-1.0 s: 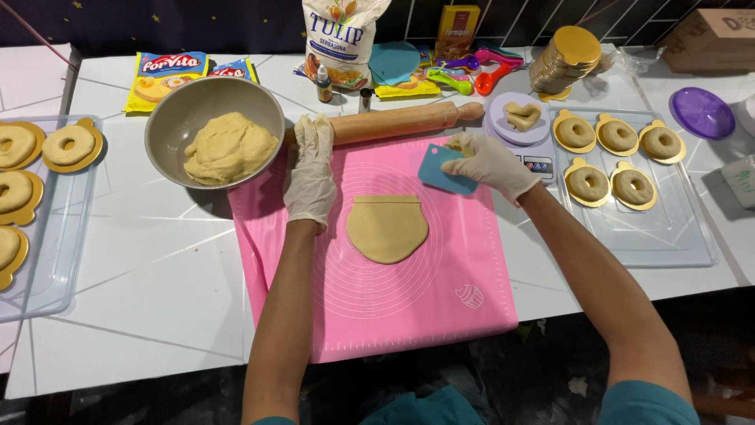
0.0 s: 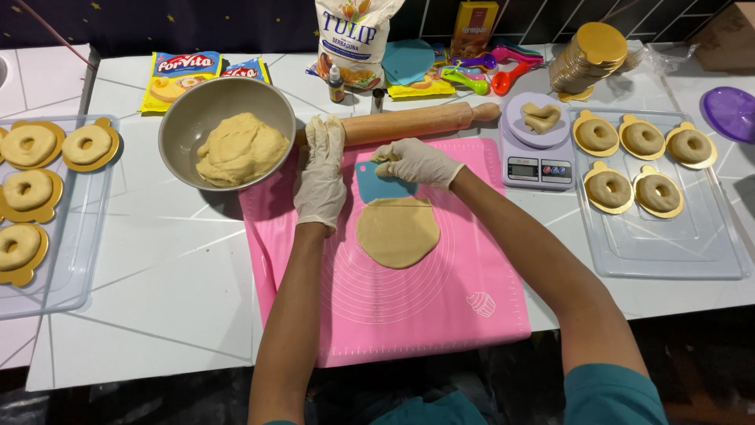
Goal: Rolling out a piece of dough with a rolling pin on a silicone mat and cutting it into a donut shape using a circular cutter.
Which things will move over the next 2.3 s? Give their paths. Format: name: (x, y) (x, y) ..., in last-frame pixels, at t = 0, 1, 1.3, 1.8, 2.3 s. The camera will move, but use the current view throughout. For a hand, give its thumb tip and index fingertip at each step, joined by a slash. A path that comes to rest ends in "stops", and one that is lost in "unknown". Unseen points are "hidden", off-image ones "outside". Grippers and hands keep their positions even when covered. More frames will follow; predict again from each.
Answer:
blue plastic dough scraper: (383, 183) (402, 181) (416, 170) (385, 185) (422, 160)
thin strip of dough: (399, 202) (399, 202) (399, 202) (405, 201) (427, 192)
left hand: (341, 170)/(338, 124) (344, 159)/(338, 120) (341, 156)/(335, 123) (338, 161)/(336, 124) (325, 176)/(334, 122)
right hand: (378, 178)/(372, 166) (397, 168)/(385, 161) (411, 157)/(409, 154) (381, 190)/(376, 176) (414, 180)/(408, 159)

